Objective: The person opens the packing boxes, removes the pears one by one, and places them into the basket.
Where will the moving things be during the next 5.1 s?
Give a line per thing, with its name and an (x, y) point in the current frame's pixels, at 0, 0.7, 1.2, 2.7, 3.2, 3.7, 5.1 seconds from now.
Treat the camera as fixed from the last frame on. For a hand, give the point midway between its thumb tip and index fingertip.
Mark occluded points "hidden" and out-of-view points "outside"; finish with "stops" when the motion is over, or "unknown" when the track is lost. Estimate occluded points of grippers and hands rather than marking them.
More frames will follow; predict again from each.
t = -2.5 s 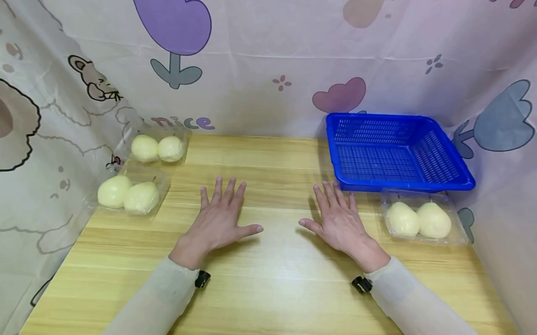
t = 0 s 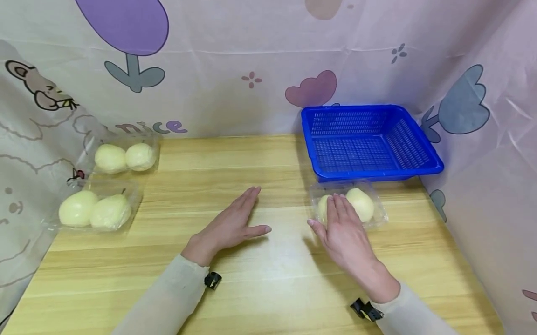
clear plastic clamshell box: (347, 205) (306, 204) (299, 204) (253, 183) (252, 179) stops
pale yellow pear: (361, 205) (320, 205) (311, 200) (261, 184) stops
pale yellow pear: (325, 208) (283, 208) (285, 208) (241, 188) (238, 184) stops
right hand: (316, 211) (276, 216) (296, 212) unknown

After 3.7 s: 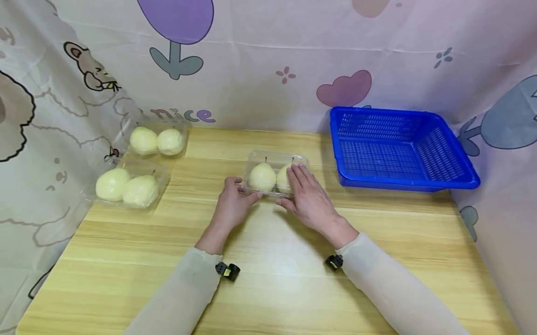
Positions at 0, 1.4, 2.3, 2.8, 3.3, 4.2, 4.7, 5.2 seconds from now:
left hand: (245, 187) (264, 195) (279, 197) (279, 200) (277, 202) stops
right hand: (279, 185) (283, 179) (289, 167) (303, 163) (299, 173) (294, 180) (294, 181) (294, 185)

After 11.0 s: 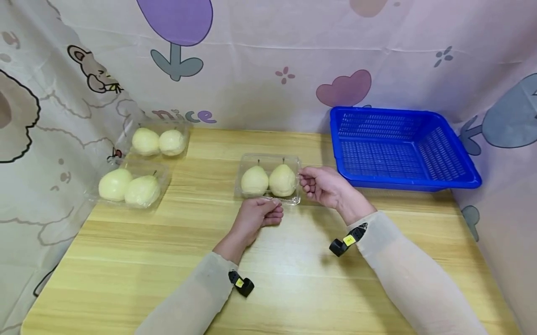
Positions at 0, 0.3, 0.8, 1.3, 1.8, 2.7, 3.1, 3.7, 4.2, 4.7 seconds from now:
left hand: (275, 205) (272, 202) (274, 204) (274, 204) (274, 205) (274, 208) (266, 200) (239, 174) (249, 178) (251, 180)
right hand: (294, 175) (293, 174) (299, 158) (300, 155) (301, 152) (301, 150) (299, 159) (295, 166) (283, 177) (283, 181)

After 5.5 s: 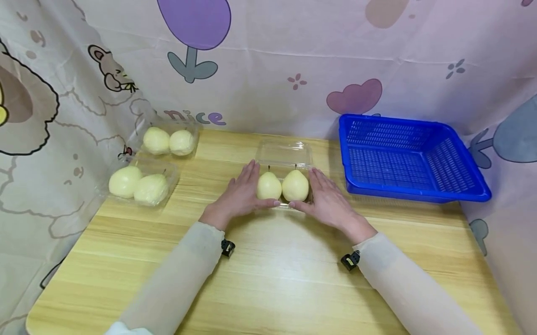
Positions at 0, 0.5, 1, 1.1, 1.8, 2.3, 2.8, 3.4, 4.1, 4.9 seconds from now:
pale yellow pear: (295, 186) (297, 186) (296, 185) (296, 185) (295, 186) (296, 181) (296, 182) (295, 182) (295, 181) (348, 147)

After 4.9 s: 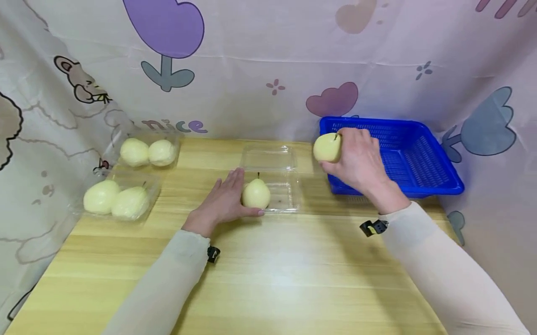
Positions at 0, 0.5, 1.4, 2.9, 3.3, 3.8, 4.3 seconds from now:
pale yellow pear: (327, 149) (350, 157) (344, 169) (345, 173) stops
right hand: (327, 150) (349, 156) (341, 170) (336, 148) (300, 152) (265, 175) (257, 188)

